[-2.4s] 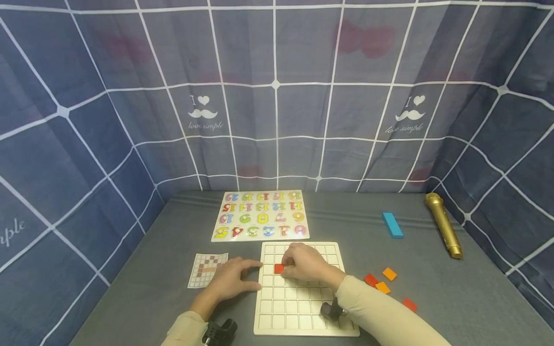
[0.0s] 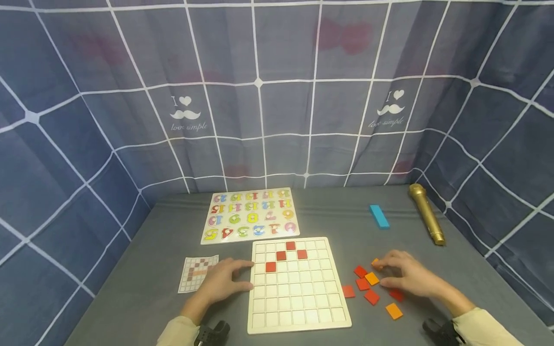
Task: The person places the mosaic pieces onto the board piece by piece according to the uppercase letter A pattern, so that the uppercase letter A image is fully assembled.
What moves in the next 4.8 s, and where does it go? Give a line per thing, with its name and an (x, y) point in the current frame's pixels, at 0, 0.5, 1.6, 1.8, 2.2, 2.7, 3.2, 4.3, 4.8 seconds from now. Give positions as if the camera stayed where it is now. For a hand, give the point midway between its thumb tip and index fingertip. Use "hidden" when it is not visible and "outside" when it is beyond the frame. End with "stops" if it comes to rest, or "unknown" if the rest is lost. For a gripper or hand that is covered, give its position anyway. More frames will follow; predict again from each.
red square mosaic tile: (360, 272) (360, 272) (361, 260) (361, 260) (359, 258) (358, 258) (351, 259) (277, 280) (272, 278)
right hand: (377, 277) (380, 271) (363, 266) (364, 265) (363, 262) (360, 265) (354, 265) (280, 285) (274, 284)

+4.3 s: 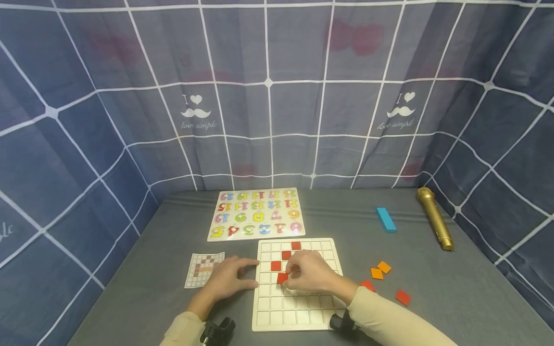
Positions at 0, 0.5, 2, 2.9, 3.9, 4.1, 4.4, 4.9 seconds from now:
right hand: (285, 284) (279, 282) (278, 281) (278, 282) (351, 269) (368, 279) (360, 292) (359, 302)

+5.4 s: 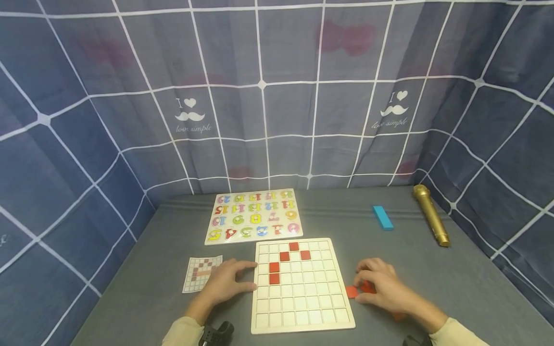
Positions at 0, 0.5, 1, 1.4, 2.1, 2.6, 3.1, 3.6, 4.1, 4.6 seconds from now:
red square mosaic tile: (352, 291) (352, 286) (331, 281) (315, 281) (283, 293) (276, 292) stops
right hand: (355, 298) (356, 293) (335, 287) (318, 287) (286, 297) (278, 297) stops

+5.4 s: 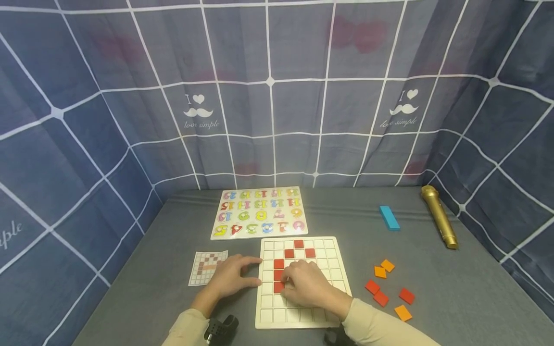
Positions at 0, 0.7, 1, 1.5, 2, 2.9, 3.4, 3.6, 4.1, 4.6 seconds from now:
red square mosaic tile: (407, 296) (407, 296) (407, 296) (408, 289) (401, 284) (369, 263) (354, 253) (355, 253) (352, 257) (344, 251)
right hand: (281, 291) (389, 283) (403, 293) (412, 299) (403, 291) (344, 260) (353, 258) (356, 259) (353, 260) (346, 257)

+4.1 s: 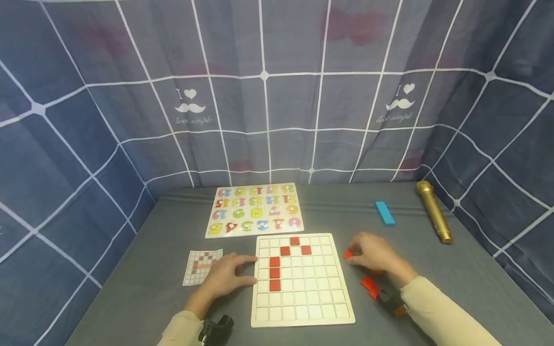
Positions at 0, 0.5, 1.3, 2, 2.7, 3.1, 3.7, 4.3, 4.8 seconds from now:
red square mosaic tile: (348, 255) (340, 248) (319, 257) stops
right hand: (349, 258) (343, 254) (321, 263) (322, 263) (321, 263) (321, 264) (320, 264) (342, 252) (368, 279)

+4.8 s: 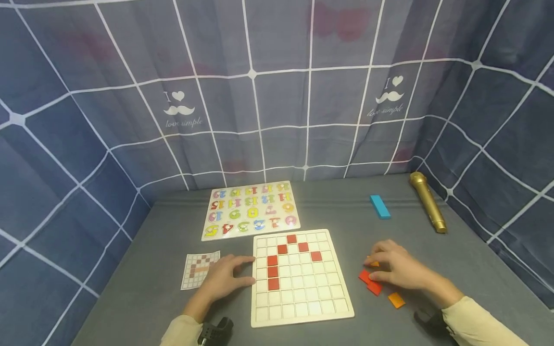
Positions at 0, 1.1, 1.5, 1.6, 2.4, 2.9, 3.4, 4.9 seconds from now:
red square mosaic tile: (366, 277) (364, 272) (365, 268) (365, 269) (339, 266) (322, 269) stops
right hand: (366, 272) (366, 276) (368, 275) (369, 276) (341, 273) (324, 274) stops

